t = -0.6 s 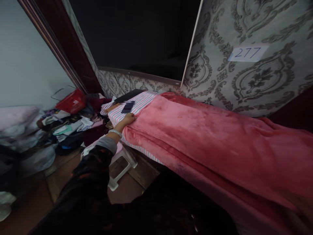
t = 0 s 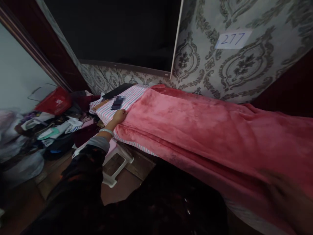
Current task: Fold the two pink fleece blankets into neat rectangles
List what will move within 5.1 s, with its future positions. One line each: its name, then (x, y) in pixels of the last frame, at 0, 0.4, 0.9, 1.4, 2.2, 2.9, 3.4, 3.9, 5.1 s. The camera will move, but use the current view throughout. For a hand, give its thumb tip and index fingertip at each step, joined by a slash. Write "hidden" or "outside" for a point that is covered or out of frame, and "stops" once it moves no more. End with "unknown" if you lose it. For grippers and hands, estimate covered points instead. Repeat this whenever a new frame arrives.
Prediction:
pink fleece blanket: (227, 140) (232, 141) (234, 138) (234, 138) (211, 142) (203, 140) (181, 135) (180, 134) (194, 133)
left hand: (127, 113)/(127, 115) (127, 111)/(128, 108) (151, 125)/(152, 126) (154, 130)/(157, 129) (160, 132)/(161, 130) (159, 131)/(161, 130) (145, 123)/(146, 116) (146, 123)/(146, 116) (148, 124)/(144, 116)
right hand: (264, 181)/(252, 175) (254, 180)/(246, 171) (240, 172)/(234, 166) (187, 110)/(183, 110) (175, 96)/(175, 97) (174, 100)/(175, 101) (147, 98)/(143, 98) (148, 98)/(146, 100) (156, 103)/(156, 98)

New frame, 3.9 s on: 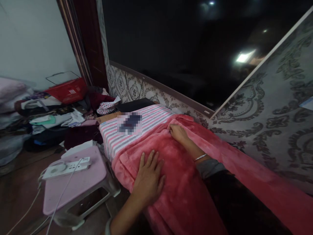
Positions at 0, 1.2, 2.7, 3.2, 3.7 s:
pink fleece blanket: (198, 193) (218, 199) (218, 199) (255, 220) (251, 215)
right hand: (172, 129)/(168, 130) (181, 140)/(182, 132) outside outside outside

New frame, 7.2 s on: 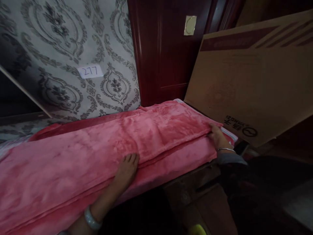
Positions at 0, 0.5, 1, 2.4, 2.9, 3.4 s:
pink fleece blanket: hidden hidden (124, 144) hidden hidden (131, 157)
left hand: (132, 165)/(139, 156) (133, 166)/(142, 159) (134, 164)/(139, 158) (112, 156)/(111, 144) (113, 156)/(111, 144) (116, 153)/(115, 142)

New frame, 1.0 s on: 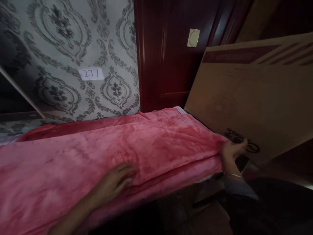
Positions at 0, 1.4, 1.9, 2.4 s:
pink fleece blanket: (120, 150) hidden hidden (126, 164)
left hand: (127, 176)/(134, 168) (105, 164)/(105, 150) (106, 164)/(105, 150) (109, 161)/(109, 148)

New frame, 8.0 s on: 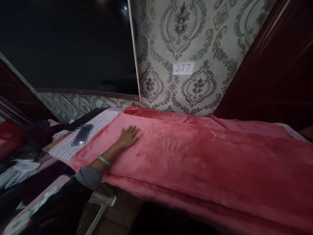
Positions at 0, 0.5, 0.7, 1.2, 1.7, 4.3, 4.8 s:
pink fleece blanket: (196, 160) (196, 160) (196, 160) (196, 160) (196, 160) (192, 159) (197, 168)
left hand: (139, 135)/(139, 129) (146, 144)/(147, 135) (165, 169)/(168, 155) (181, 185)/(182, 174) (185, 185)/(190, 182) (81, 157)/(77, 158) (93, 135)/(91, 131)

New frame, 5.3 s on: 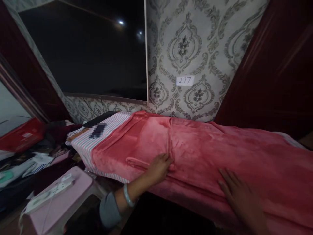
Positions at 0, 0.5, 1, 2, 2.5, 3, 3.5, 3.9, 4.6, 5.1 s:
pink fleece blanket: (210, 157) (211, 158) (207, 155) (221, 161) (222, 162) (218, 161) (217, 158) stops
left hand: (165, 165)/(173, 162) (164, 170)/(172, 159) (163, 170)/(172, 159) (181, 179)/(192, 167) (186, 186)/(195, 172) (162, 140)/(163, 132) (166, 135)/(166, 130) (170, 129)/(168, 124) (171, 129)/(169, 124) (167, 127)/(167, 123)
right hand: (224, 186)/(218, 172) (192, 147)/(190, 140) (168, 131)/(165, 125) (185, 137)/(185, 130) (187, 139)/(186, 131) (185, 131)/(185, 124) (185, 132)/(187, 125) (175, 137)/(181, 131) (175, 129)/(178, 125) (177, 129)/(179, 126)

